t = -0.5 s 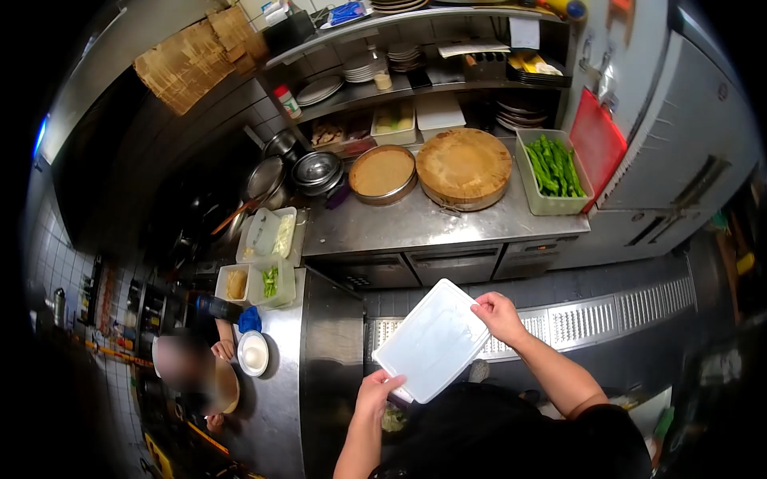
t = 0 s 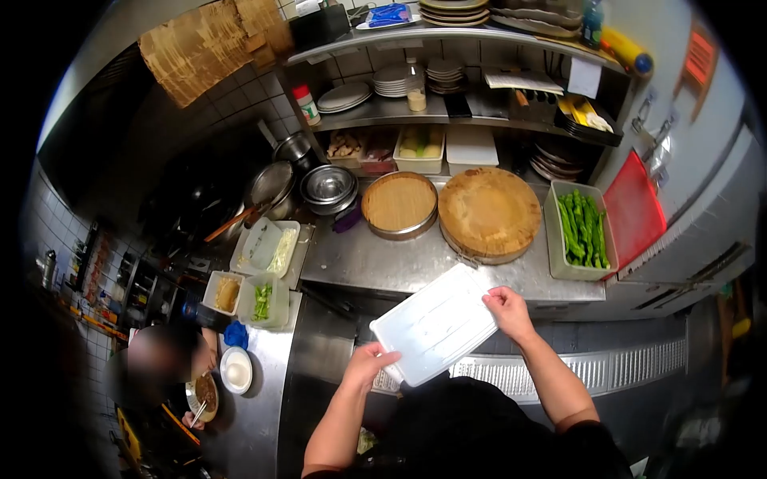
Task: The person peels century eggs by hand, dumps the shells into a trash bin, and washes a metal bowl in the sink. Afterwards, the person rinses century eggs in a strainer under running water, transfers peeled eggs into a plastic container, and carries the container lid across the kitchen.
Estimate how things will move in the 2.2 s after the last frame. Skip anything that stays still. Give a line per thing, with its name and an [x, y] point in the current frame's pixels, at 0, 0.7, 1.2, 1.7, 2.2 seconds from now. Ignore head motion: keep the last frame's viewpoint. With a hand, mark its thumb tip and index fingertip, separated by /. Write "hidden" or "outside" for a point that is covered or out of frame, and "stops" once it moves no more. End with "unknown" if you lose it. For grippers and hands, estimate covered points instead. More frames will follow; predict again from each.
white plastic container lid: [435, 325] [493, 228] [487, 218] stops
small white paper slip: [394, 374] [445, 236] [440, 236] [378, 245] [345, 234]
small white paper slip: hidden [411, 44] [411, 44] [411, 44] [387, 49]
left hand: [398, 356]/[394, 356] [451, 222]/[446, 224] [434, 225]/[437, 231] [370, 249]/[364, 238] [338, 236]/[334, 224]
right hand: [485, 300]/[487, 298] [520, 198]/[520, 202] [504, 155]/[507, 145] [420, 42]/[427, 43] [392, 50]/[395, 50]

